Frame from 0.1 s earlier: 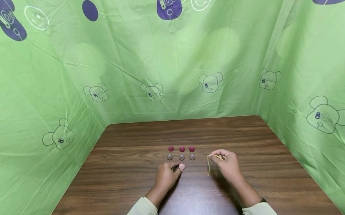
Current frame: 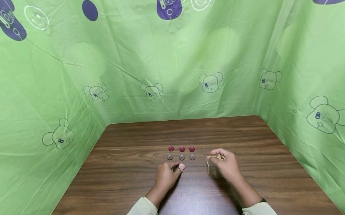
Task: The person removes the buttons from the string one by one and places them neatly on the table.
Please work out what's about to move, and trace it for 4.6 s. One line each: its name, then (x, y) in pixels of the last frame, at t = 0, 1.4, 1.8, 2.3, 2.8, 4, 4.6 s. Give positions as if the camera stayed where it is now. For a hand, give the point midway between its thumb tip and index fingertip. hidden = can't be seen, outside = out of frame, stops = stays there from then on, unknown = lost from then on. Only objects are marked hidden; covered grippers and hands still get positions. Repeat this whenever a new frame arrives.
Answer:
yellow string: (209, 158) (211, 157) (208, 158) (204, 162) (203, 163) (204, 168) (203, 169)
light pink button: (209, 158) (210, 155) (207, 157) (204, 160) (202, 161) (197, 168) (196, 170)
left hand: (181, 167) (179, 167) (178, 165) (183, 164) (186, 165) (195, 170) (196, 173)
right hand: (209, 157) (209, 155) (206, 161) (203, 164) (202, 165) (197, 172) (197, 173)

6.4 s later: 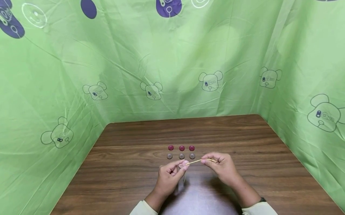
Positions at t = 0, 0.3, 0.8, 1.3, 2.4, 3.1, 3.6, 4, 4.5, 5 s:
yellow string: (195, 161) (196, 160) (198, 158) (201, 154) (209, 149) (219, 144) stops
light pink button: (185, 164) (184, 163) (183, 162) (181, 160) (179, 159) (183, 160) (188, 159) (191, 158) (193, 161) (192, 162)
left hand: (185, 167) (184, 165) (183, 164) (181, 162) (179, 161) (183, 162) (188, 161) (191, 160) stops
right hand: (202, 162) (203, 161) (207, 158) (211, 153) (220, 146) stops

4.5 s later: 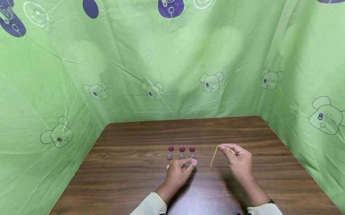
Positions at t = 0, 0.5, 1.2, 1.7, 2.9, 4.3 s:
left hand: (194, 163) (193, 164) (194, 169) (194, 168) (177, 162) (160, 157)
right hand: (221, 147) (221, 148) (222, 147) (221, 147) (218, 148) (216, 140)

